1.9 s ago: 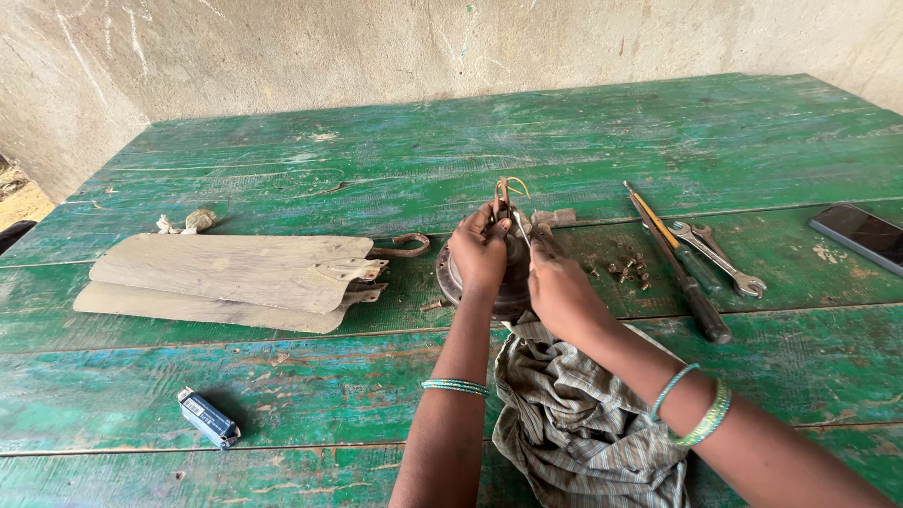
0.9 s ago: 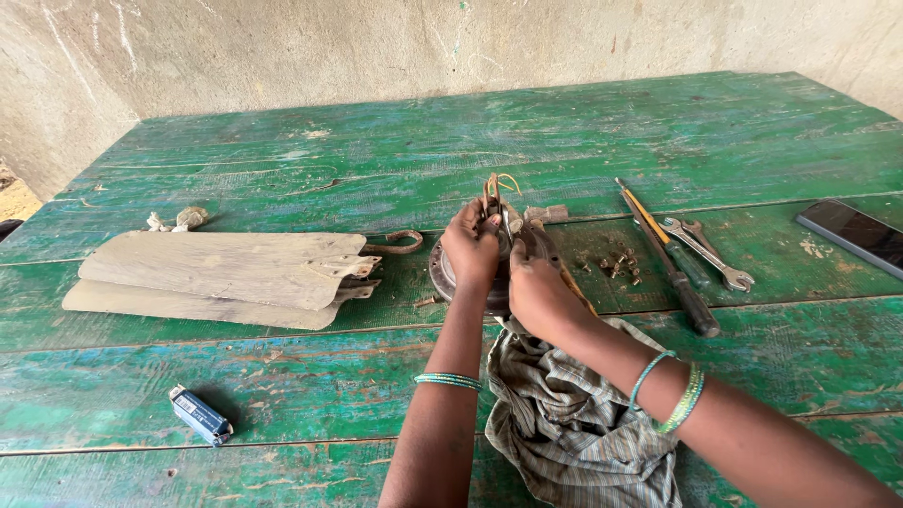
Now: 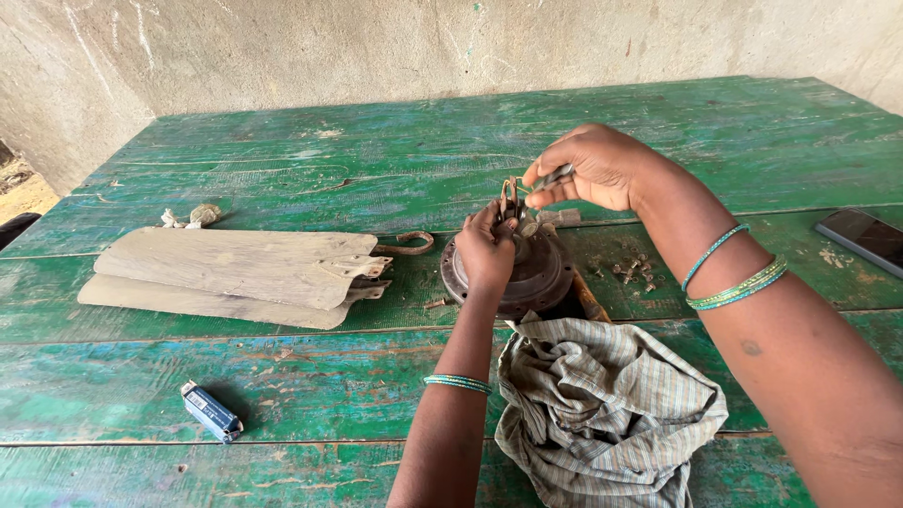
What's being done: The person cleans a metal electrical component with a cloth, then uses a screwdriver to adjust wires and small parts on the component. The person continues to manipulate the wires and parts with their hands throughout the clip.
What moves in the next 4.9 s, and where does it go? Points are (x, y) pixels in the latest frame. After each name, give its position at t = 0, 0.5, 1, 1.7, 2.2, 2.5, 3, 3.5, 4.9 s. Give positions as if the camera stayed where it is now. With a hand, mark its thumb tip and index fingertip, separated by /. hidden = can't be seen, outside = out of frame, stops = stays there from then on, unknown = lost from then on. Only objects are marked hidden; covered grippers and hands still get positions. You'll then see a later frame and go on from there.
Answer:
silver open-ended wrench: (552, 179) (536, 156) (519, 162) (557, 140) (582, 216) (570, 228) (554, 209) (553, 210) (541, 205)
right hand: (539, 161)/(532, 177) (526, 115)/(527, 141) (506, 125)/(515, 142) (556, 73)/(561, 123) (533, 179)/(533, 191) (523, 220)/(522, 210) (524, 219)/(524, 210) (522, 218)/(527, 208) (528, 220)/(535, 217)

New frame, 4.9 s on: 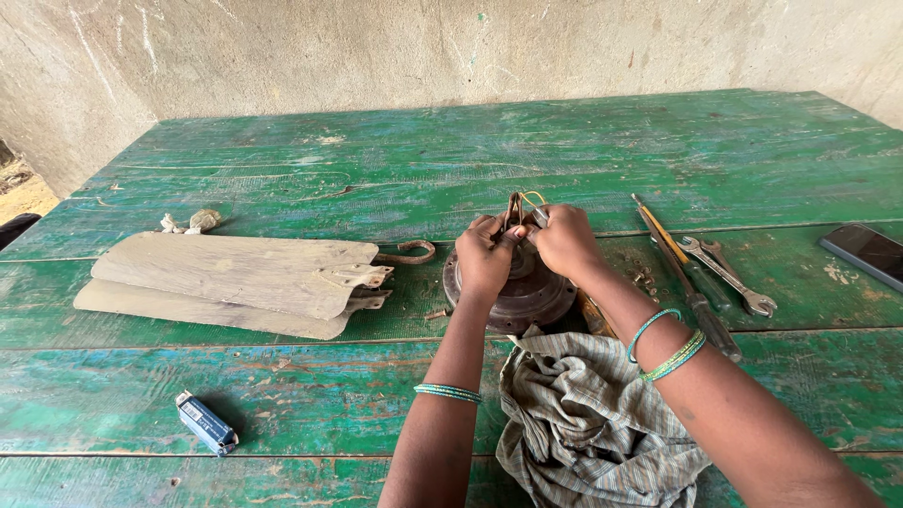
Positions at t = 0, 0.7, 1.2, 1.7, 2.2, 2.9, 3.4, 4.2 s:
silver open-ended wrench: (543, 217) (549, 226) (554, 231) (578, 227) (600, 245) (637, 277) stops
rusty hooked metal rod: (389, 258) (389, 258) (389, 258) (389, 258) (389, 258) (389, 258) (377, 238) (351, 196)
left hand: (521, 228)/(511, 208) (501, 228)/(504, 227) (521, 224)/(517, 207) (524, 227)/(518, 209) (519, 227)/(510, 208) (456, 236)/(448, 209) (422, 240)/(420, 244) (457, 180)/(490, 163)
right hand: (530, 231)/(537, 229) (525, 232)/(529, 222) (526, 234)/(535, 221) (545, 228)/(548, 217) (585, 240)/(599, 222) (495, 214)/(496, 194) (496, 209)/(494, 188) (500, 209)/(497, 183)

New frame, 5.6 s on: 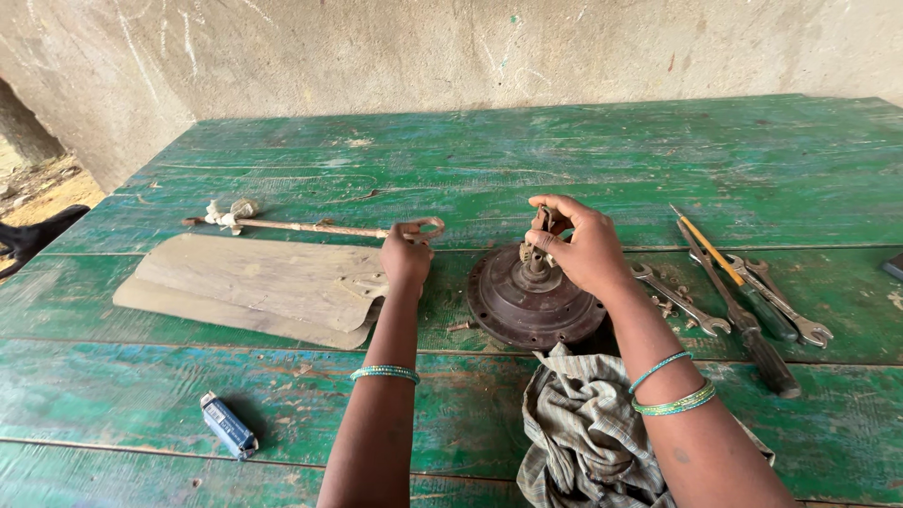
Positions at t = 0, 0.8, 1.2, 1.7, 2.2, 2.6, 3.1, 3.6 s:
rusty hooked metal rod: (319, 229) (323, 235) (332, 234) (350, 239) stops
left hand: (422, 244)/(415, 231) (380, 233)/(396, 244) (421, 247)/(424, 248) (450, 245)/(397, 230) (539, 245)/(538, 223) (547, 245)/(538, 218) (549, 241)/(537, 216) (550, 236)/(535, 215)
right hand: (526, 237)/(531, 201) (530, 239)/(533, 200) (532, 242)/(531, 196) (540, 239)/(536, 201) (542, 231)/(541, 220) (552, 229)/(545, 219) (552, 231)/(546, 219) (595, 201)/(591, 190)

